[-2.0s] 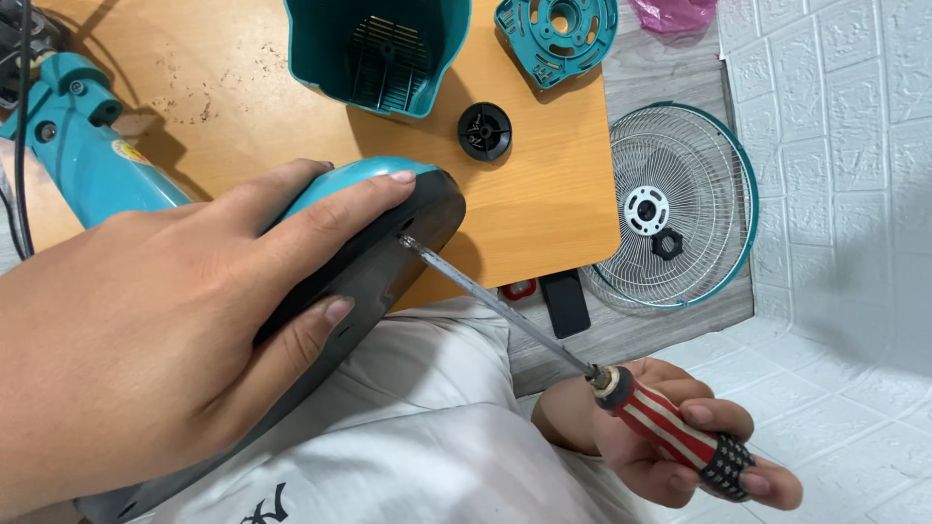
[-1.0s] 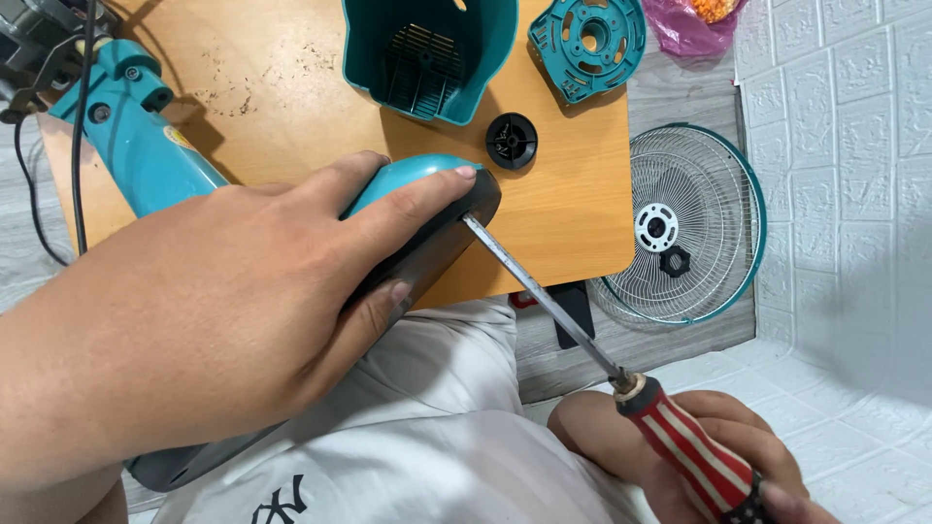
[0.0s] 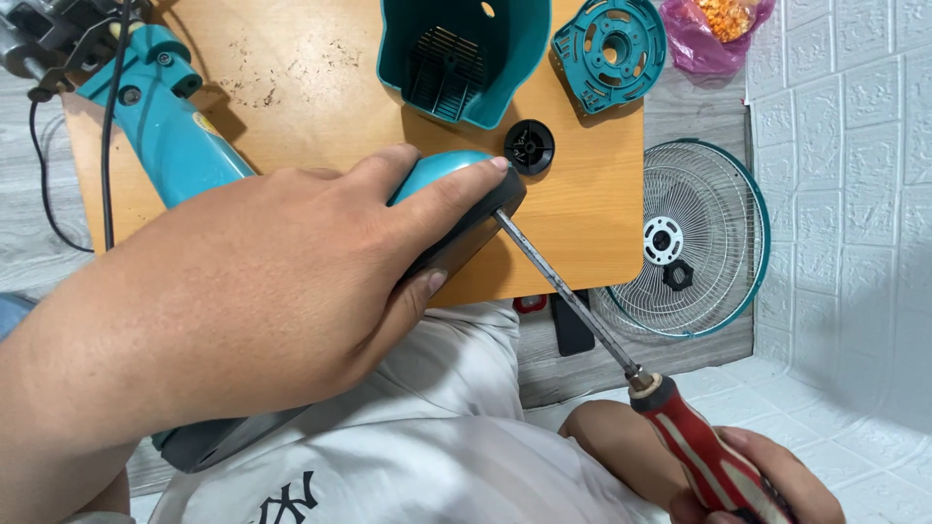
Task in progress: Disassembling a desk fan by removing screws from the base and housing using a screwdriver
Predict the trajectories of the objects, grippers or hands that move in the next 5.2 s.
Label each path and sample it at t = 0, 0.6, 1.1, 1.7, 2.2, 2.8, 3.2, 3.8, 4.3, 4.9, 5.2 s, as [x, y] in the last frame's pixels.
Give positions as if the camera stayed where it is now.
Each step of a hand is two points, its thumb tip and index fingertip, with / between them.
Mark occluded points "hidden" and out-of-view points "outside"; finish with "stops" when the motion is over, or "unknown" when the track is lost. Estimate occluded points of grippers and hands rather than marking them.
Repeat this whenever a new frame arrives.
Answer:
flag-pattern screwdriver: [633, 373] [654, 359] [673, 348] [670, 354] [691, 338] [694, 336] [701, 330] [699, 330] [699, 341] [686, 344] [672, 351]
teal desk fan body with motor: [221, 173] [187, 196] [160, 210] [146, 223] [151, 229] stops
right hand: [697, 497]/[713, 429] [762, 475]/[793, 455] [768, 449]/[778, 440] [786, 484]/[805, 454] [840, 461]/[825, 422] [825, 462]/[794, 423] [865, 506]/[924, 430] [822, 464]/[827, 408] [802, 461]/[860, 421] [775, 491]/[878, 459] [727, 459]/[830, 441]

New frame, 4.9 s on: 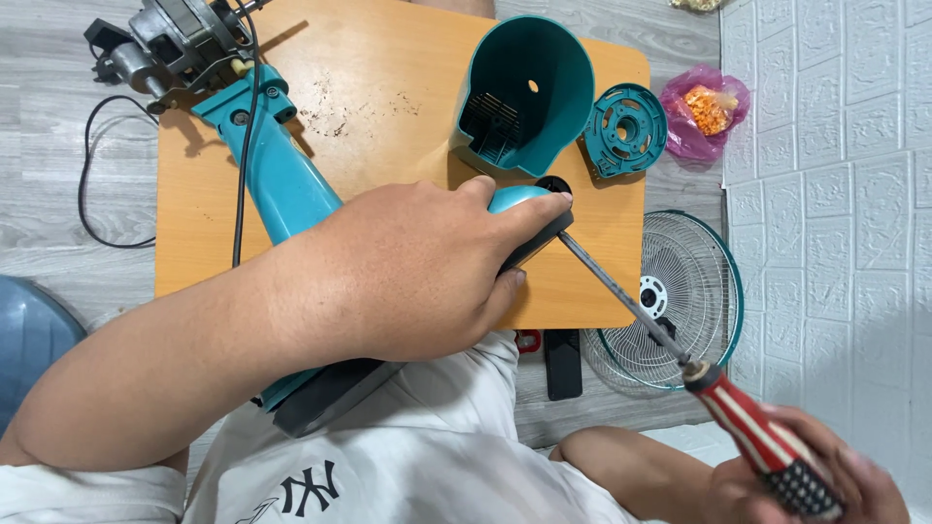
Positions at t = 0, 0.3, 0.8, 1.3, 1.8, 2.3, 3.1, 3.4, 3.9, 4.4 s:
flag-pattern screwdriver: [687, 364] [674, 370] [672, 377] [687, 391] [679, 389] [661, 378] [659, 395] [662, 388] [659, 400] [668, 382]
teal desk fan body with motor: [303, 214] [302, 213] [306, 209] [326, 195] [354, 186] [361, 185] [346, 190] stops
black fan base plate: [520, 253] [517, 252] [513, 256] [512, 261] [510, 273] [513, 271] [518, 264] [517, 265] [520, 264] [514, 273]
left hand: [514, 267]/[549, 190] [515, 265]/[550, 192] [517, 269]/[547, 190] [506, 273]/[552, 193] [498, 276]/[550, 196] [502, 273]/[555, 192] [505, 273]/[554, 196] [504, 275]/[552, 193] [511, 273]/[559, 195] [516, 292]/[568, 203]
right hand: [760, 487]/[839, 461] [718, 464]/[802, 447] [720, 464]/[793, 473] [744, 482]/[798, 503] [764, 486]/[794, 477] [742, 473]/[775, 477] [764, 510]/[778, 481] [736, 488]/[767, 466] [741, 497]/[769, 484] [732, 487]/[781, 473]

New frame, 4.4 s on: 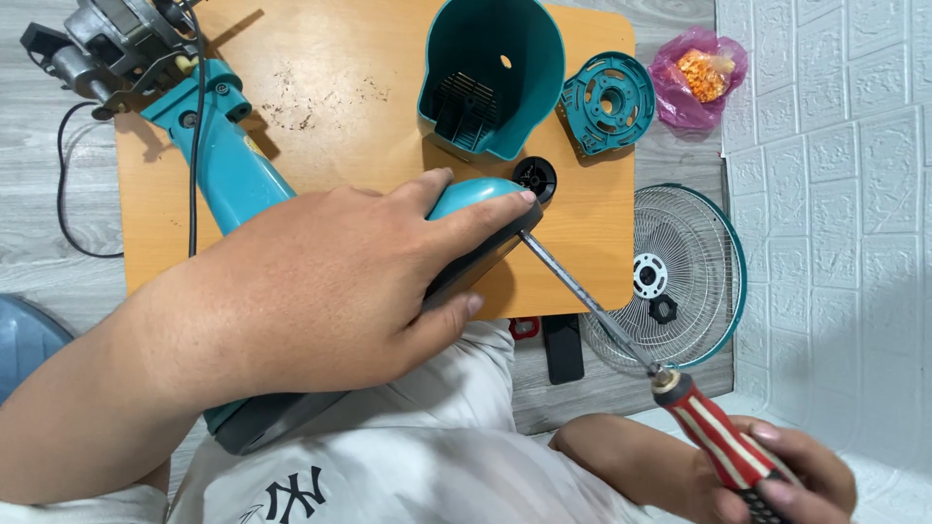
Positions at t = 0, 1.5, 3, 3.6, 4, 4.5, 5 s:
flag-pattern screwdriver: [657, 373] [742, 450] [730, 444] [712, 496] [725, 326] [654, 275] [623, 266]
teal desk fan body with motor: [259, 204] [278, 234] [256, 238] [263, 278] stops
black fan base plate: [462, 274] [505, 248] [500, 240] [425, 305] [425, 305] [425, 305] [426, 319]
small metal screw: hidden [581, 300] [540, 305] [499, 363] [311, 386] [212, 392] [247, 417]
left hand: [462, 295]/[516, 192] [441, 345]/[532, 255] [499, 369]/[546, 278] [478, 381]/[484, 358] [302, 401]/[326, 394] [318, 452]/[211, 400] [335, 410]/[244, 416]
right hand: [727, 483]/[778, 467] outside/[833, 493] [799, 485]/[814, 475] [810, 502]/[814, 445] [807, 368]/[829, 381] [724, 306]/[743, 307] [691, 297]/[707, 294]

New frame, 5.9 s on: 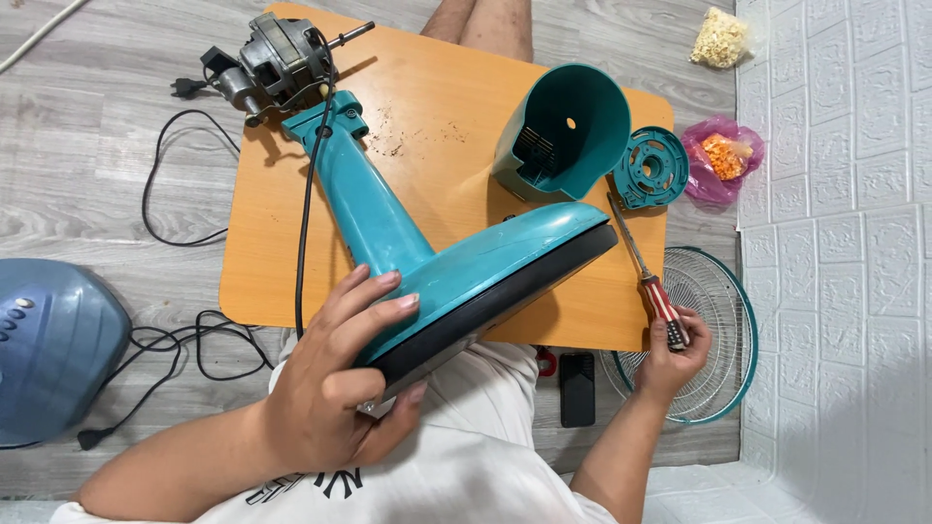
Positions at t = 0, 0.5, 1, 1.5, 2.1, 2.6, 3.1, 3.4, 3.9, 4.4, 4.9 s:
left hand: [426, 388]/[378, 382] [465, 462]/[471, 459] [523, 455]/[537, 446] [525, 440]/[544, 426] [442, 394]/[423, 331] [428, 386]/[405, 337] [422, 385]/[421, 352] [420, 381]/[422, 341] [419, 381]/[412, 284] [425, 377]/[417, 281] [430, 371]/[421, 284]
right hand: [657, 318]/[680, 320] [650, 343]/[657, 361] [519, 456]/[521, 466] [520, 457]/[522, 462] [601, 246]/[609, 231] [615, 263]/[615, 220] [601, 264]/[601, 220] [599, 262]/[608, 219] [599, 265]/[611, 228] stops

